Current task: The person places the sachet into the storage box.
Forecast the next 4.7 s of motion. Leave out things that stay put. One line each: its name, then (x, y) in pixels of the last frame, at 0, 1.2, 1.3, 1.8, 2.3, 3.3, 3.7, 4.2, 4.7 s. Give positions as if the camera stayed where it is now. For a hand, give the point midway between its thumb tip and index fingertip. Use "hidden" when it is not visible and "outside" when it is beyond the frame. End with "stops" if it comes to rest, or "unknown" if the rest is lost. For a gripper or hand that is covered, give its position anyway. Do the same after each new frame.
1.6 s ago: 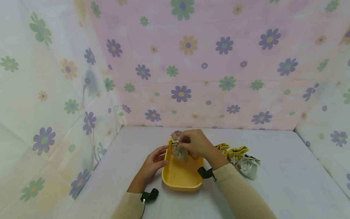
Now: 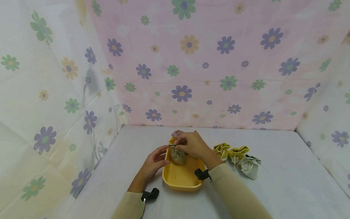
right hand: (172, 147) (183, 146) (185, 145) (192, 146) (198, 145) (212, 145) (215, 143) (216, 145) (217, 147)

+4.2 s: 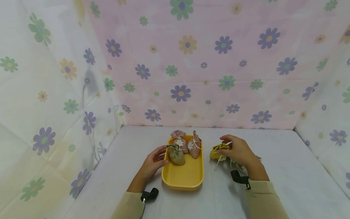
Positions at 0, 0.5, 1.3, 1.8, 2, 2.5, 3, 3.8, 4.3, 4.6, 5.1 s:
yellow sachet: (218, 152) (219, 151) (220, 152) (220, 152) (220, 152) (220, 151) (221, 149) (216, 148) (213, 147) (210, 147) (206, 147)
right hand: (215, 144) (216, 147) (216, 147) (216, 145) (216, 144) (216, 143) (216, 142) (213, 140) (210, 138) (207, 138) (203, 138)

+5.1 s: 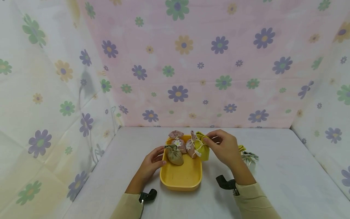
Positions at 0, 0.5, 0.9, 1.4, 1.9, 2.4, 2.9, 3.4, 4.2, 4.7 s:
yellow sachet: (201, 147) (196, 149) (193, 150) (190, 152) (191, 155) (191, 156) stops
right hand: (201, 138) (196, 139) (193, 141) (190, 144) (190, 146) (189, 147) (189, 147) (190, 147) (201, 143) (216, 139)

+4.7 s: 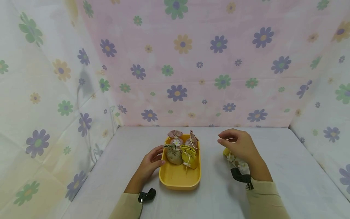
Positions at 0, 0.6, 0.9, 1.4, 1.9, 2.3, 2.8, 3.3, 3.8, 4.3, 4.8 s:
yellow sachet: (228, 153) (228, 153) (228, 153) (231, 151) (231, 151) (231, 151) (230, 150) (229, 149) (227, 148) (225, 148) (221, 147)
right hand: (215, 138) (226, 140) (227, 143) (227, 148) (228, 146) (227, 145) (227, 144) (228, 142) (225, 140) (224, 139) (221, 138)

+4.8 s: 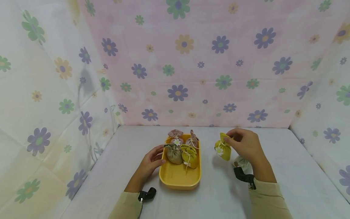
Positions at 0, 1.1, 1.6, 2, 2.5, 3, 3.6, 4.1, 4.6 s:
yellow sachet: (223, 147) (218, 144) (213, 145) (208, 147) (202, 149) (195, 151) (180, 158) (173, 163) (171, 167)
right hand: (222, 138) (217, 134) (211, 135) (207, 136) (199, 139) (194, 140) (175, 149) (168, 154) (166, 158)

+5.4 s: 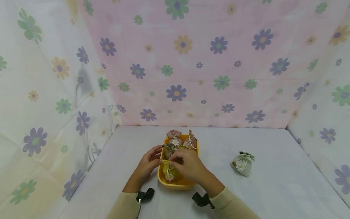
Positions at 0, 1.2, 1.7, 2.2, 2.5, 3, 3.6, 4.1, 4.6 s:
pale grey-green sachet: (243, 164) (243, 164) (243, 164) (243, 164) (243, 164) (244, 165) (243, 164) (237, 161) (232, 157)
right hand: (165, 163) (187, 157) (207, 152) (228, 151) (235, 149) (237, 153) (234, 151) (231, 149) (226, 146)

